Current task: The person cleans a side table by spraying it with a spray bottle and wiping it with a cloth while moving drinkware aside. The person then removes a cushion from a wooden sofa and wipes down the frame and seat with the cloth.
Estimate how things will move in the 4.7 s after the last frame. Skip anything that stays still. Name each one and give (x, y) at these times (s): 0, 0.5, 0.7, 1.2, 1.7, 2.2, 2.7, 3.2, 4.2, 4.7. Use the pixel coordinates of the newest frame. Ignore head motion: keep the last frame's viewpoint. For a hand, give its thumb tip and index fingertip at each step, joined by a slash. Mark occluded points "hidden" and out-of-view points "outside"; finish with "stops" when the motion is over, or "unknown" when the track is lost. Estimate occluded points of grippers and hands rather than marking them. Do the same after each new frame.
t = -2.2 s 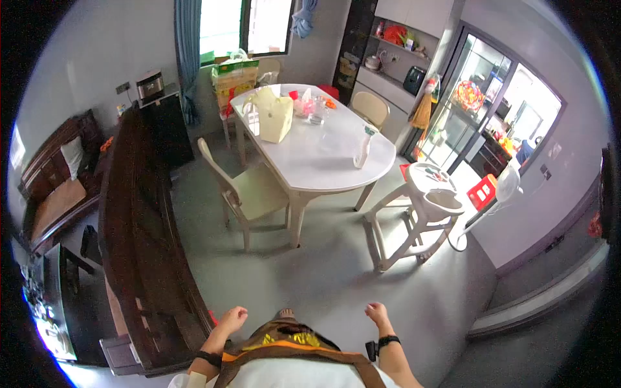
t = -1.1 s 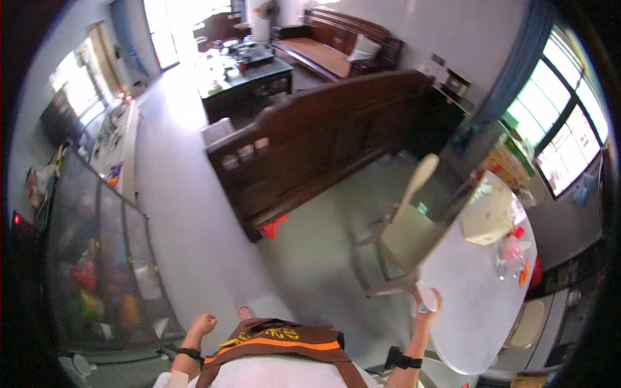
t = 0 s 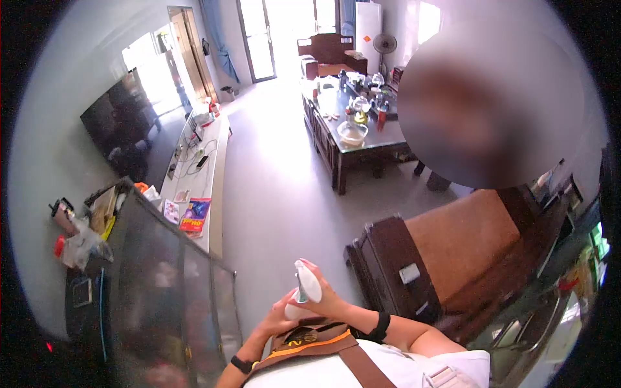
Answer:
white spray bottle: (303, 294) (327, 193) (357, 177) (414, 150) (463, 164) (499, 162) (519, 166) (525, 172) (523, 165) (527, 166)
orange cloth: (521, 170) (521, 170) (521, 170) (521, 170) (521, 170) (521, 170) (521, 170) (521, 170) (520, 153) (523, 155)
left hand: (298, 317)/(298, 286) (307, 192)/(323, 179) (324, 169)/(333, 160) (337, 140)/(336, 139) (423, 123)/(424, 125) (452, 131)/(451, 133) (491, 129)/(492, 130) (512, 146)/(514, 149) (520, 149)/(521, 150) (524, 153)/(525, 153)
right hand: (293, 294)/(304, 260) (322, 167)/(329, 156) (361, 153)/(370, 145) (418, 131)/(425, 130) (470, 147)/(474, 147) (504, 150)/(507, 149) (525, 156)/(527, 158) (533, 162)/(533, 166) (529, 159)/(529, 162) (532, 162)/(536, 166)

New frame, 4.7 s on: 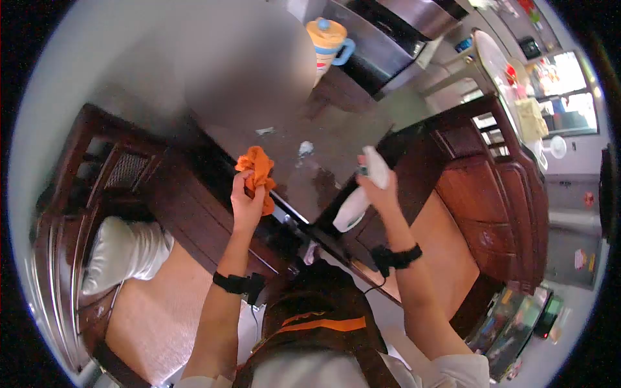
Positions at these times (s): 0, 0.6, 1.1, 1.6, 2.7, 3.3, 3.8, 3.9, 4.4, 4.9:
white spray bottle: (361, 196) (444, 181) stops
orange cloth: (256, 176) (303, 158) (309, 157) (304, 138) (206, 105) (216, 116) (365, 103) (369, 108) (307, 179) (365, 126)
yellow tumbler with blue handle: (325, 48) (325, 48) (325, 48) (325, 48) (325, 48) (325, 48) (325, 48) (325, 48) (318, 48) (289, 76)
left hand: (260, 184)/(253, 170) (309, 169)/(296, 159) (306, 134)/(299, 133) (225, 175)/(211, 162) unknown
right hand: (359, 175)/(367, 152) (451, 173)/(464, 167) (320, 170)/(325, 152) (314, 148)/(328, 134) (190, 108)/(184, 99) (210, 132)/(205, 115) (358, 105)/(365, 93) (362, 102)/(370, 91) (291, 191)/(288, 175) (352, 127)/(366, 113)

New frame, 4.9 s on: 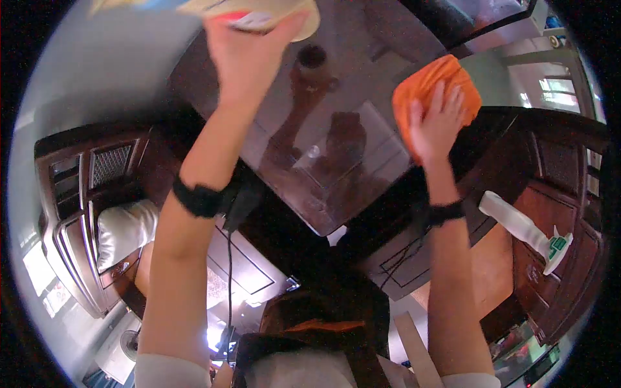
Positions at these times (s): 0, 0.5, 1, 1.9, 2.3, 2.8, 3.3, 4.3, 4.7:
orange cloth: (435, 102) (260, 118) (300, 180) (433, 69) (392, 27) (353, 16) (353, 16) (257, 46) (235, 15)
yellow tumbler with blue handle: (247, 12) (118, 195) (135, 233) (236, 189) (300, 195) (307, 187) stops
clear glass mug: outside outside outside outside outside outside (274, 54) (276, 85) (276, 85)
lidded cup with orange sleeve: outside outside outside outside outside outside outside (218, 96) (215, 96)
left hand: (300, 17)/outside (168, 186)/(146, 178) (174, 223)/(158, 218) (275, 203)/(251, 168) (315, 182)/(292, 140) (276, 169)/(235, 124) outside/(179, 0) (227, 123)/(181, 78) (191, 88)/(173, 95)
right hand: (413, 99)/(440, 79) (231, 145)/(224, 121) (287, 200)/(272, 180) (426, 51)/(432, 29) (374, 10)/outside outside (300, 57)/(304, 53) (261, 62)/(237, 49) (226, 19)/(213, 4)

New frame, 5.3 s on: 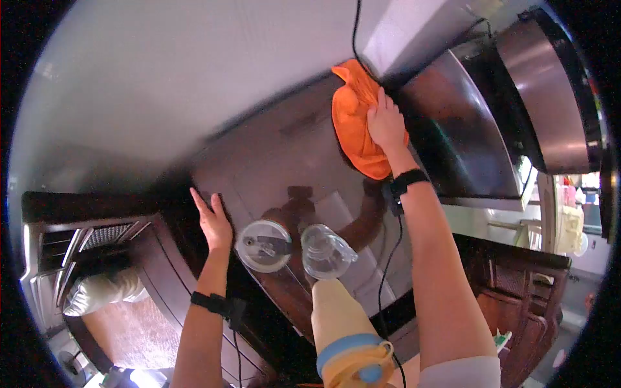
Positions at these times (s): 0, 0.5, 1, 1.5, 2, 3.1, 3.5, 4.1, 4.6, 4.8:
orange cloth: (365, 120) (435, 246) (428, 253) (331, 97) (359, 89) (434, 149) (407, 106) (424, 84) (435, 229) (397, 249)
right hand: (372, 104)/(384, 88) (451, 234)/(455, 234) (438, 242)/(455, 231) (313, 99)/(314, 81) (331, 83)/(334, 64) (426, 160)/(424, 142) (414, 127)/(409, 111) (444, 117)/(434, 101) (429, 234)/(428, 221) (417, 292)/(426, 280)

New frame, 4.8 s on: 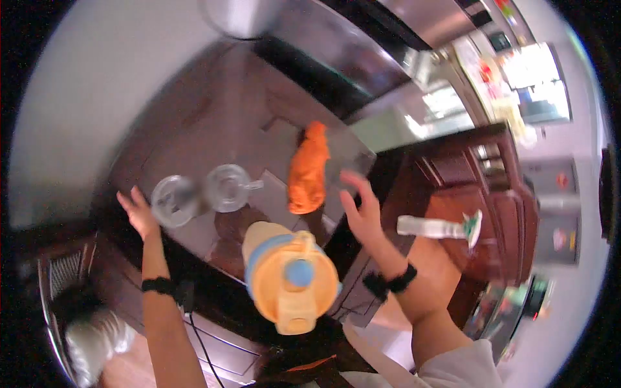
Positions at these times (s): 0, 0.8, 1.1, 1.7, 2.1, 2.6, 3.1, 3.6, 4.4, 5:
white spray bottle: (439, 228) (391, 155) (346, 133) (352, 134) (441, 210) (417, 200) stops
orange cloth: (310, 171) (310, 171) (310, 171) (310, 171) (310, 171) (310, 171) (296, 44) (265, 37) (322, 87) (333, 97)
right hand: (344, 197)/(347, 183) (360, 131)/(370, 108) (324, 97)/(343, 86) (339, 97)/(360, 82) (466, 195)/(466, 189) (329, 190)/(340, 167) (311, 56)/(304, 39) (281, 45)/(270, 32) (317, 74)/(303, 74) (321, 87)/(305, 85)

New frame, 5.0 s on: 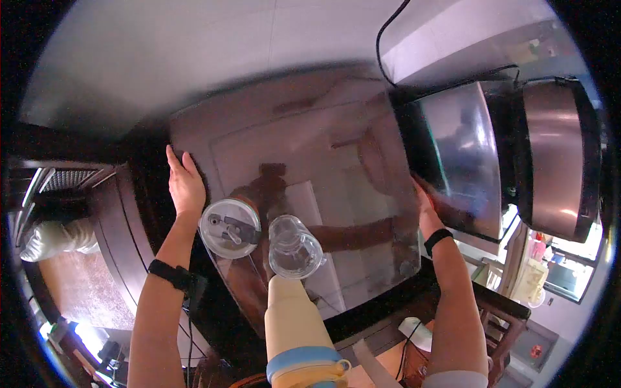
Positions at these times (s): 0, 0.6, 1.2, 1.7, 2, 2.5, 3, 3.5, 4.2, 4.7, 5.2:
orange cloth: (424, 192) (419, 150) (423, 120) (486, 162) (463, 62) (507, 218) (444, 202) (458, 165) (426, 186) (427, 159) (483, 211)
right hand: (421, 176)/(409, 163) (424, 155)/(415, 138) (427, 137)/(425, 117) (487, 193)/(492, 170) (474, 98)/(471, 72) (494, 241)/(508, 221) (443, 217)/(445, 203) (449, 190)/(454, 173) (436, 195)/(435, 184) (430, 184)/(429, 165) (472, 229)/(481, 218)

